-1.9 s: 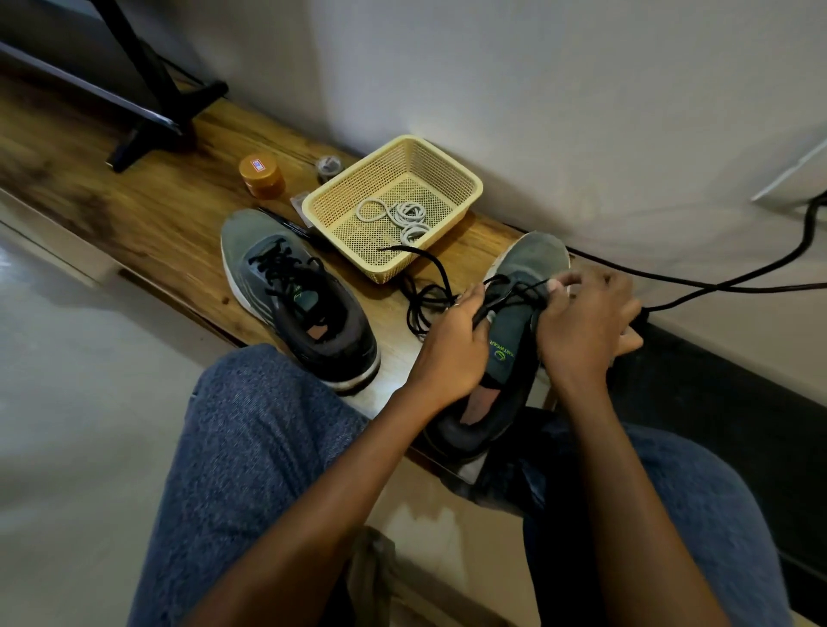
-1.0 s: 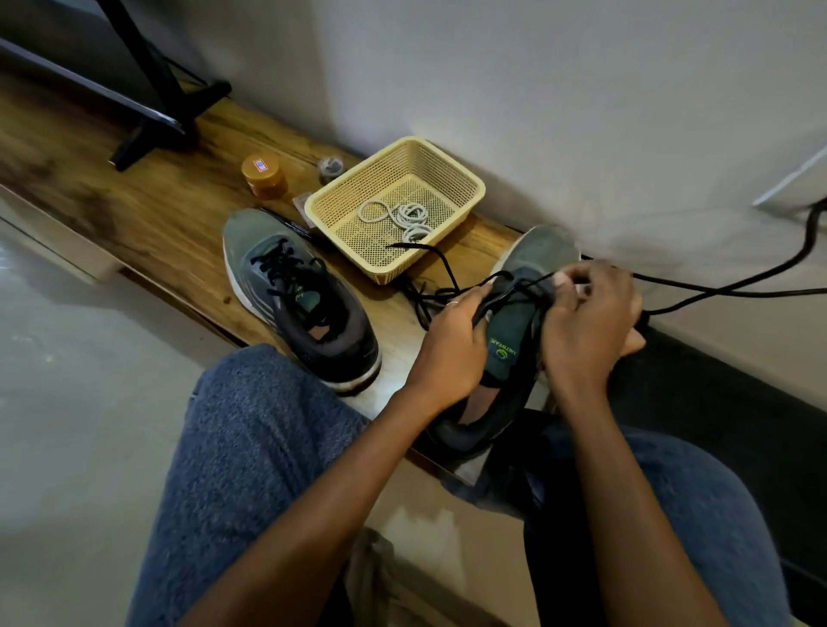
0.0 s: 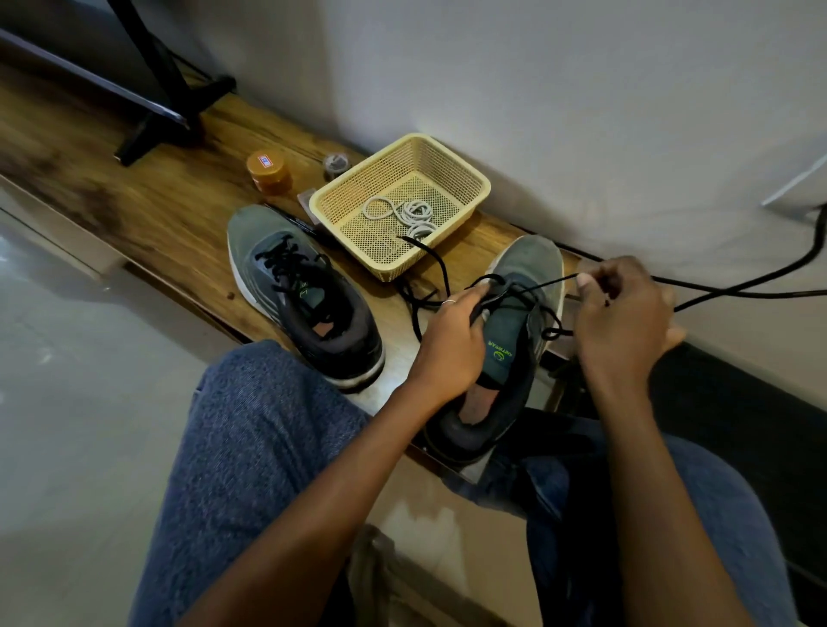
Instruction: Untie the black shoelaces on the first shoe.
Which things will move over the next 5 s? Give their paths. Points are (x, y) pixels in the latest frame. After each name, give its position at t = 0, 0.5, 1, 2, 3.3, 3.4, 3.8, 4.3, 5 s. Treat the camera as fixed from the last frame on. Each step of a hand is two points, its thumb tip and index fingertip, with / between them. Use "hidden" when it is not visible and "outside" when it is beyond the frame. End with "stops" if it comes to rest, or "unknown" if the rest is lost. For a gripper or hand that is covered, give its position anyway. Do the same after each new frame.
black shoelace: (507, 292) (484, 294) (508, 295) (505, 297) (493, 299) (494, 300) (500, 301) (495, 299) (502, 306)
left hand: (477, 314)/(484, 281) (479, 318)/(480, 281) (477, 318)/(485, 279) (471, 320)/(478, 281) (468, 329)/(484, 277) (469, 329)/(488, 281) (465, 323)/(479, 279) (472, 320)/(487, 280) (484, 308)/(494, 274)
right hand: (588, 272)/(587, 273) (495, 305)/(501, 291) (591, 278)/(586, 272) (592, 279)/(599, 265) (497, 302)/(497, 303) (506, 297)/(504, 297) (550, 295)/(543, 275) (509, 301)/(508, 297) (518, 296)/(518, 293)

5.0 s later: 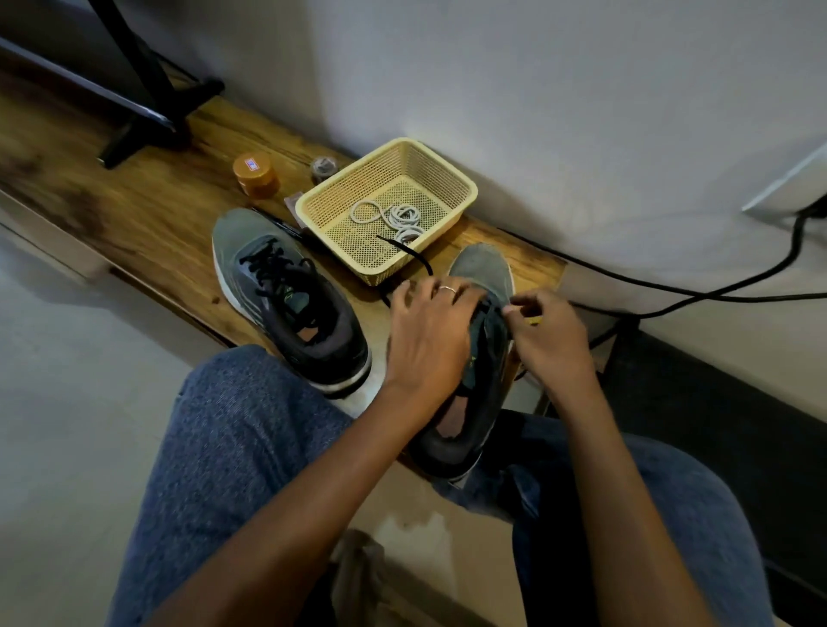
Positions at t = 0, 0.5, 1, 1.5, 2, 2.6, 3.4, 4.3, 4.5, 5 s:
black shoelace: (488, 310) (494, 311) (475, 290) (491, 308) (488, 294) (513, 308) (468, 279) (495, 301) (483, 270) (506, 308)
left hand: (469, 312)/(480, 279) (477, 298)/(475, 281) (451, 268)/(451, 271) (490, 288)/(481, 280) (470, 267)/(469, 273) (505, 303)/(503, 288) (428, 252)/(426, 254) (500, 282)/(486, 278) (464, 240)/(454, 240) (511, 312)/(513, 292)
right hand: (504, 300)/(505, 297) (473, 318)/(491, 309) (495, 314)/(513, 292) (484, 319)/(501, 300) (497, 321)/(502, 298) (504, 325)/(512, 304) (509, 331)/(523, 309) (509, 331)/(520, 326) (524, 331)/(533, 341) (515, 327)/(525, 332)

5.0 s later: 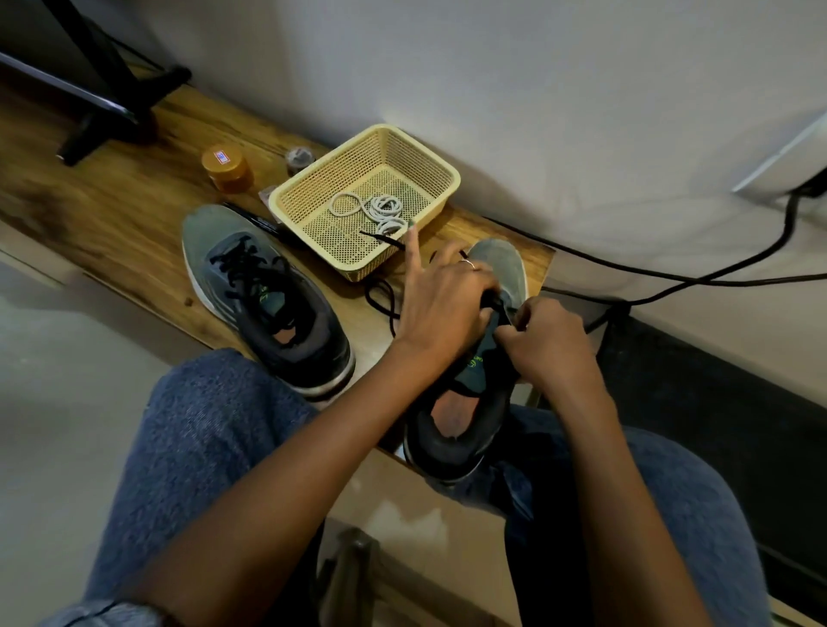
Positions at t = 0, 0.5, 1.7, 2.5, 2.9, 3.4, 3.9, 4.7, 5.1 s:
black shoelace: (491, 301) (383, 296) (386, 288) (472, 279) (391, 284) (458, 268) (391, 287) (400, 276) (465, 287)
left hand: (497, 305)/(498, 284) (487, 284)/(490, 281) (479, 294)/(483, 296) (476, 264)/(487, 228) (502, 291)/(497, 284) (420, 245)/(423, 243) (505, 308)/(499, 294) (458, 269)/(458, 262) (458, 265)/(443, 240)
right hand: (500, 321)/(512, 326) (498, 322)/(511, 325) (497, 327)/(509, 327) (506, 325)/(522, 329) (502, 327)/(515, 328) (512, 328)/(524, 333) (507, 328)/(523, 330) (509, 324)/(522, 328) (514, 303)/(519, 294)

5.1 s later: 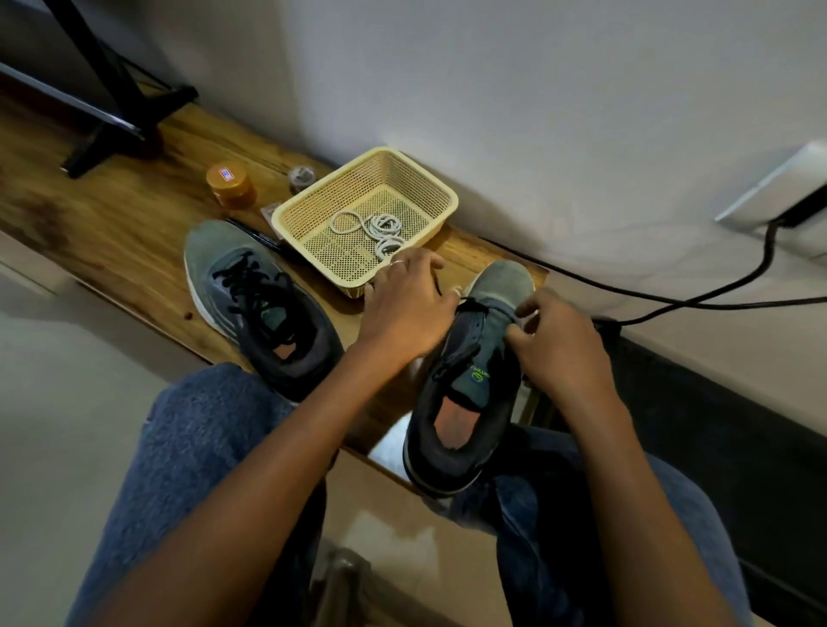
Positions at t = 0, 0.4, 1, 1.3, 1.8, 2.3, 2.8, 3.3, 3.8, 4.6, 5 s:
black shoelace: (463, 305) (411, 300) (421, 303) (426, 296) (463, 278) (460, 284) (482, 280) (455, 284) (466, 280) (456, 282) (472, 283)
left hand: (456, 284)/(441, 259) (490, 358)/(462, 295) (456, 347)/(457, 304) (455, 348)/(461, 320) (450, 345)/(453, 331) (463, 329)/(460, 316) (453, 325)/(462, 320) (445, 324)/(449, 324) (440, 329)/(443, 327) (450, 322)/(447, 321) (450, 320)/(453, 320)
right hand: (510, 322)/(515, 312) (479, 307)/(484, 316) (481, 303)/(484, 307) (491, 293)/(496, 292) (535, 251)/(540, 252) (479, 313)/(484, 304) (562, 263)/(560, 259) (475, 317)/(469, 289) (519, 275)/(516, 277) (473, 309)/(473, 297) (556, 273)/(554, 276)

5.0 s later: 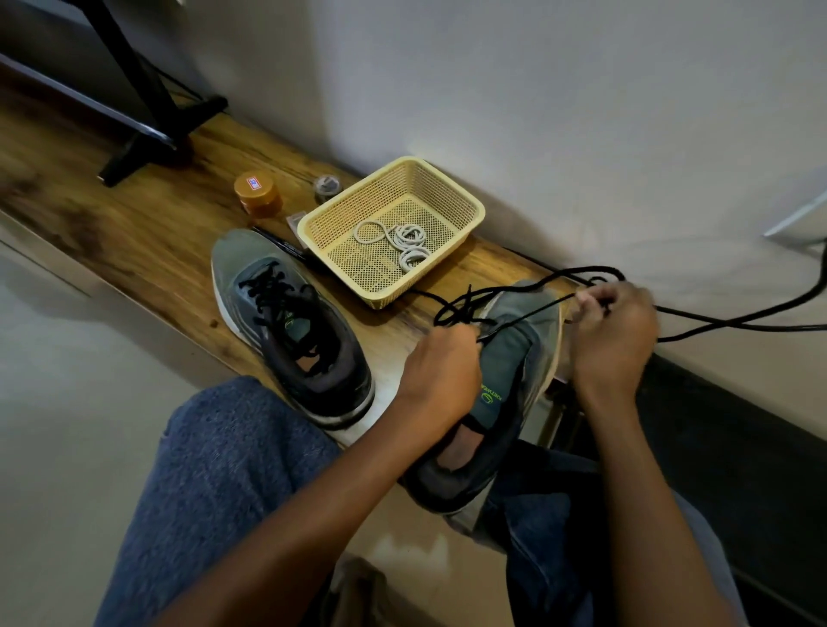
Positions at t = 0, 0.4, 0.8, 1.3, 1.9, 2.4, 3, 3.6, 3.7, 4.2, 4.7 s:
black shoelace: (498, 297) (476, 298) (473, 297) (476, 296) (466, 296) (477, 296) stops
left hand: (475, 336)/(478, 336) (466, 337)/(469, 328) (476, 325)/(472, 330) (471, 325)/(466, 337) (473, 327)/(467, 337) (475, 324)/(469, 334) (475, 326)/(467, 334) (471, 321)/(463, 332) stops
right hand: (587, 290)/(585, 293) (520, 322)/(505, 305) (501, 313)/(498, 312) (545, 304)/(537, 299) (497, 318)/(492, 311) (536, 304)/(533, 298) (496, 316)/(503, 314) (520, 308)/(523, 297) (501, 321)/(503, 294) (497, 310)/(500, 312) (512, 312)/(510, 317)

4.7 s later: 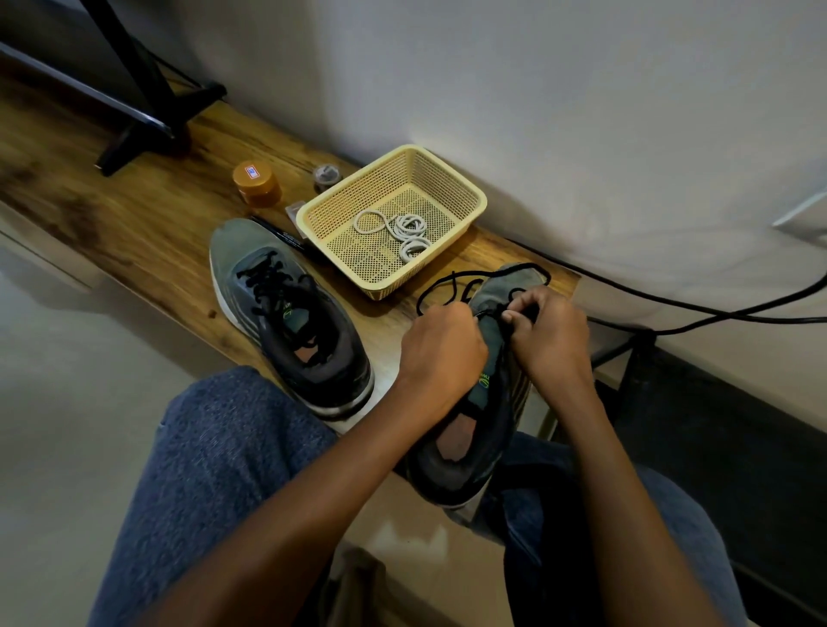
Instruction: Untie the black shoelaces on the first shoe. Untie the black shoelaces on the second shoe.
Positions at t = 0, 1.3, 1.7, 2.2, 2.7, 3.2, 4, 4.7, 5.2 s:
grey and black sneaker: (487, 384) (481, 387) (481, 387) (481, 387) (481, 387) (487, 396) (486, 414) (490, 388) (490, 386)
black shoelace: (478, 284) (530, 265) (513, 256) (531, 301) (633, 257) outside (461, 417) (460, 403) (460, 403)
left hand: (469, 312)/(462, 324) (490, 243)/(500, 241) (497, 238)/(504, 231) (519, 265)/(561, 247) unknown
right hand: (514, 304)/(512, 308) (550, 263)/(549, 246) (505, 264)/(514, 241) (523, 288)/(528, 270) (618, 199)/(611, 179) unknown

